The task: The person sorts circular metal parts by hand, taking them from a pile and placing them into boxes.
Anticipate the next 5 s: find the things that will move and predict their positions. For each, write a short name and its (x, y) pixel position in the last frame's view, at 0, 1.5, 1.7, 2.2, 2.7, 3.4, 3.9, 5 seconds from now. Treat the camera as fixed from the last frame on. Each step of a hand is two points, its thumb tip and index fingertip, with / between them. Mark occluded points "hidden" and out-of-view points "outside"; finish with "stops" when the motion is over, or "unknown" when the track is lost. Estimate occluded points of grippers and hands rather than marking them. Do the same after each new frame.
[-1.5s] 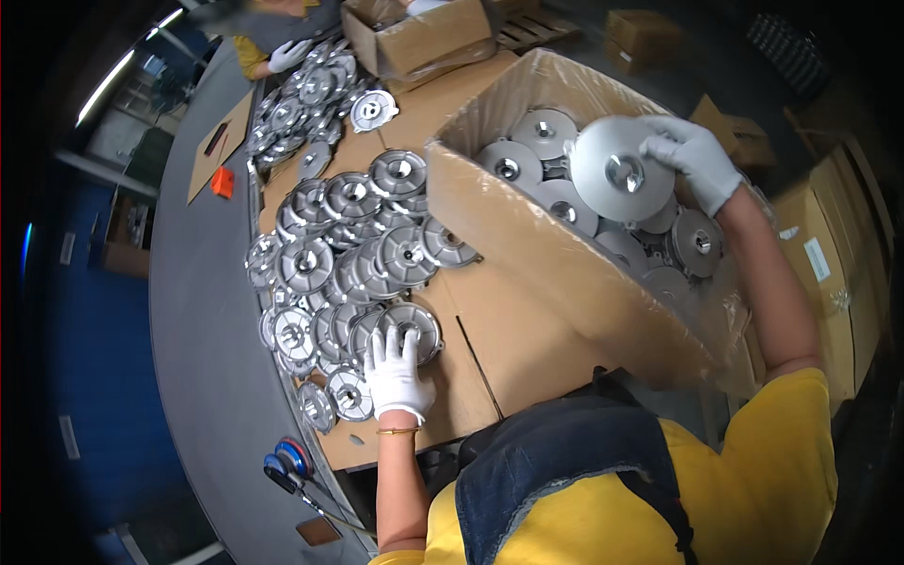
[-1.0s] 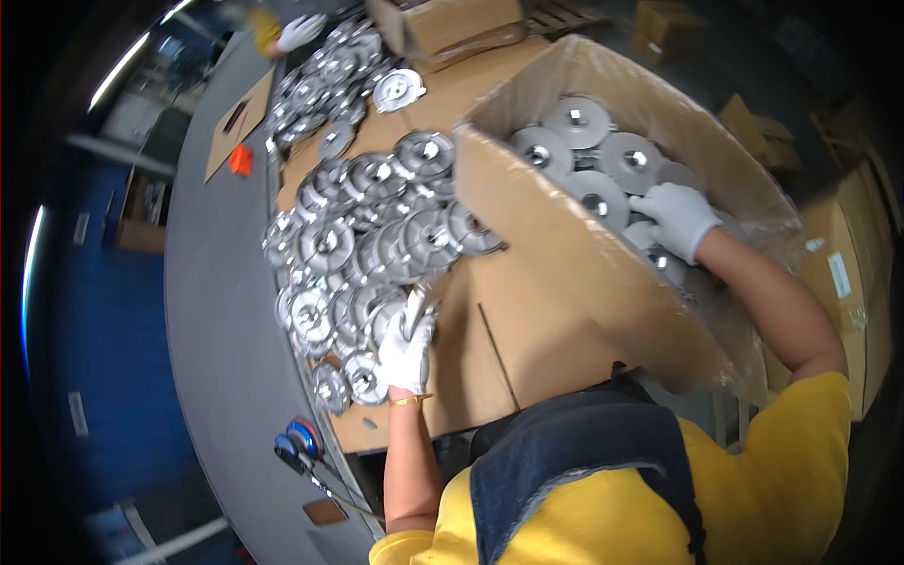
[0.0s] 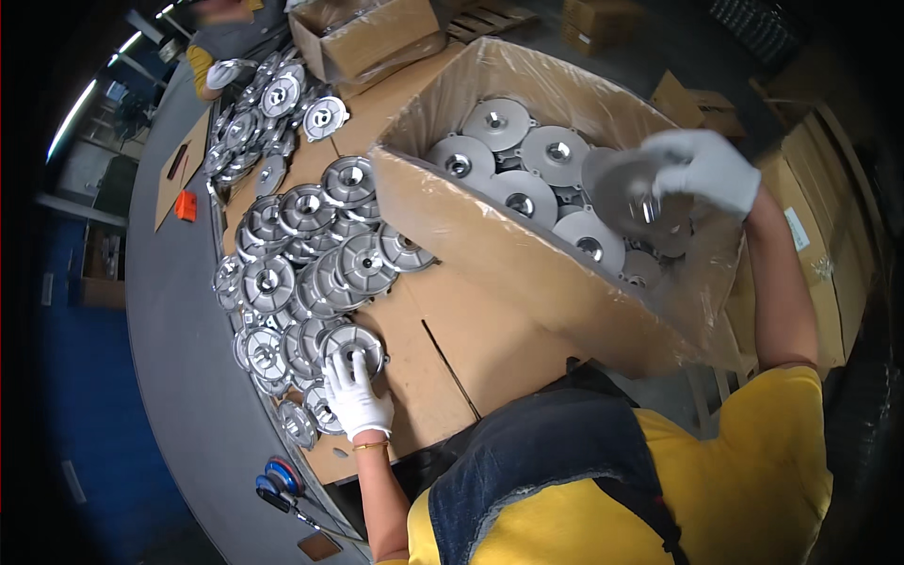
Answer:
round metal cover: (350, 353) (443, 380) (457, 324) (531, 104) (500, 115) stops
round metal cover: (319, 345) (319, 345) (319, 345) (331, 342) (331, 357) (437, 199) (553, 132) (555, 145)
round metal cover: hidden (303, 349) (303, 349) (303, 349) (303, 349) (303, 349) (311, 343) (411, 351)
left hand: (379, 389)/(358, 355) (434, 393)/(421, 381) (413, 352)/(379, 321) (341, 368)/(333, 338) (327, 365)/(324, 352) (378, 355)/(342, 319) (328, 367)/(317, 341) (399, 390)/(375, 349)
right hand: (661, 192)/(644, 164) (493, 314)/(442, 278) (499, 269)/(469, 266) (549, 108)/(549, 97) (517, 110)/(524, 98) (474, 164)/(460, 153) (571, 125)/(569, 124) (448, 309)/(410, 299)

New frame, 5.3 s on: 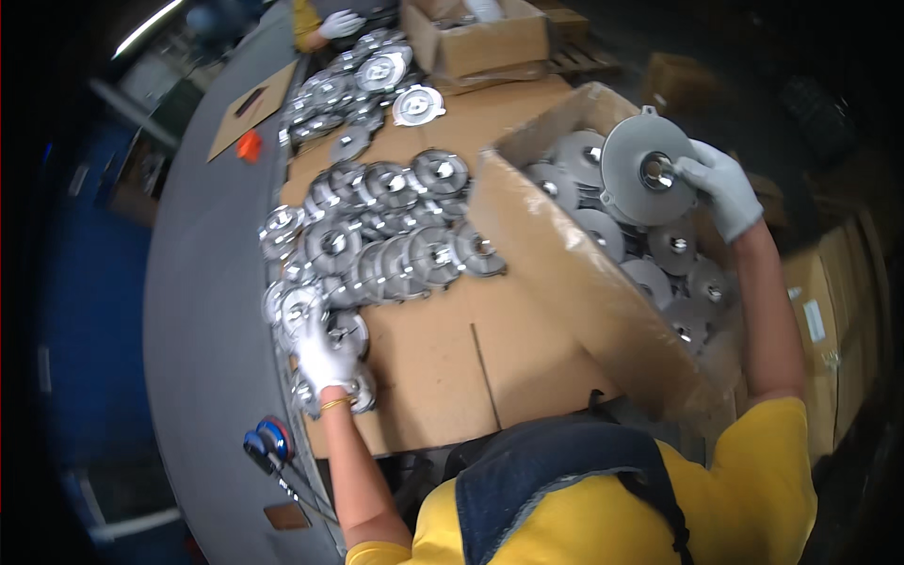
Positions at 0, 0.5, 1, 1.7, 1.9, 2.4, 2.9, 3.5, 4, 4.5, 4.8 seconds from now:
round metal cover: (650, 169) (676, 243) (678, 240) stops
round metal cover: (301, 311) (302, 312) (349, 312) (627, 229) (727, 230) (716, 287) stops
round metal cover: (357, 388) (357, 388) (357, 388) (357, 388) (343, 376) (344, 377) (339, 385) (500, 358) (584, 188) (547, 180) (548, 180)
round metal cover: (307, 394) (307, 394) (307, 394) (307, 394) (307, 394) (307, 394) (307, 394) (307, 394) (314, 388) (319, 389) (375, 369)
left hand: (341, 334)/(317, 306) (324, 333)/(314, 311) (337, 342)/(325, 315) (443, 359)/(413, 318) (394, 398)/(362, 359) (385, 396)/(364, 360) (352, 397)/(330, 374) (428, 393)/(409, 327) (349, 395)/(320, 378) (342, 395)/(328, 383) (361, 389)/(350, 364)
right hand: (676, 169)/(666, 145) (691, 232)/(695, 225) (667, 255)/(651, 207) (673, 231)/(661, 197) (744, 233)/(740, 211) (713, 242)/(713, 235) (691, 268)/(705, 254) (560, 358)/(542, 318) (609, 185)/(601, 178) (570, 181)/(561, 161) (530, 177)/(520, 135)

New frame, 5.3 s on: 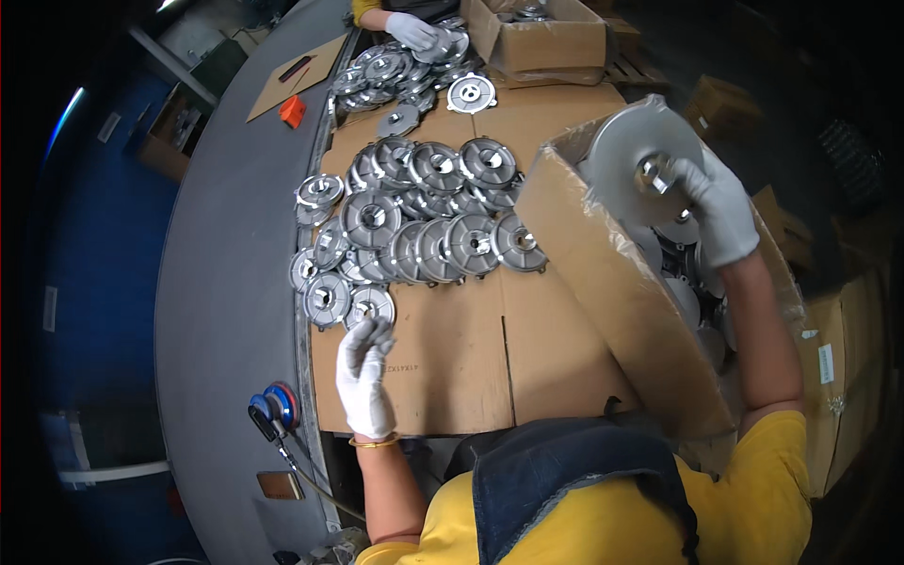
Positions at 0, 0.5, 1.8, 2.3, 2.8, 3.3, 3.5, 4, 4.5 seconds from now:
round metal cover: (644, 167) (650, 240) hidden (649, 241) stops
round metal cover: (328, 298) (331, 295) (439, 327) (700, 201) (678, 306) (687, 306) stops
round metal cover: (370, 308) (370, 308) (370, 308) (346, 312) (344, 308) (426, 326) (517, 374) (598, 359) (710, 364)
left hand: (376, 346)/(365, 319) (356, 326)/(318, 311) (376, 345)/(403, 313) (378, 318)/(358, 298) (361, 331)/(341, 316) (380, 335)/(404, 310) (448, 346)/(487, 325) (537, 360)/(546, 323) (446, 344)/(458, 328)
right hand: (666, 172)/(656, 154) (655, 235)/(655, 213) (586, 275)/(568, 244) (734, 217)/(723, 187) (692, 290)/(683, 269) (641, 274)/(620, 253) (578, 353)/(549, 315) (634, 385)/(612, 317) (714, 372)/(714, 352)

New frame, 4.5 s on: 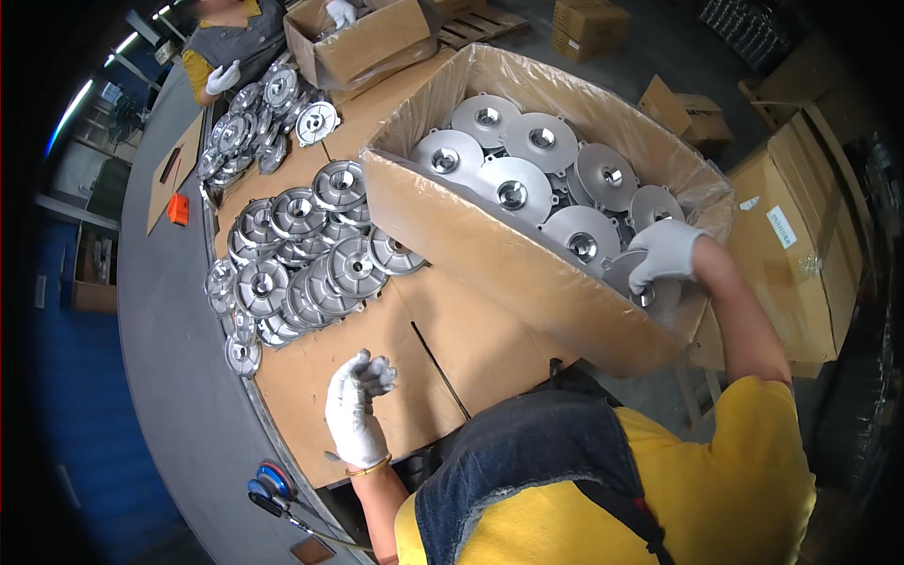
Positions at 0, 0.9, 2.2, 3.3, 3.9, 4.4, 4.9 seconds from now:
bunch of round metal covers: (308, 250) (308, 250) (308, 250) (299, 260) (322, 258) (323, 259) (332, 290)
left hand: (350, 379)/(362, 357) (369, 389)/(381, 368) (377, 412)/(371, 404) (294, 387)/(298, 375) (221, 240)/(232, 237) (267, 212)/(282, 212) (279, 256)/(299, 253)
right hand: (645, 292)/(641, 269) (590, 259)/(585, 247) (547, 227)/(521, 205) (310, 237)/(313, 197) (356, 235)/(360, 192) (357, 233)/(355, 195) (370, 267)/(364, 230)

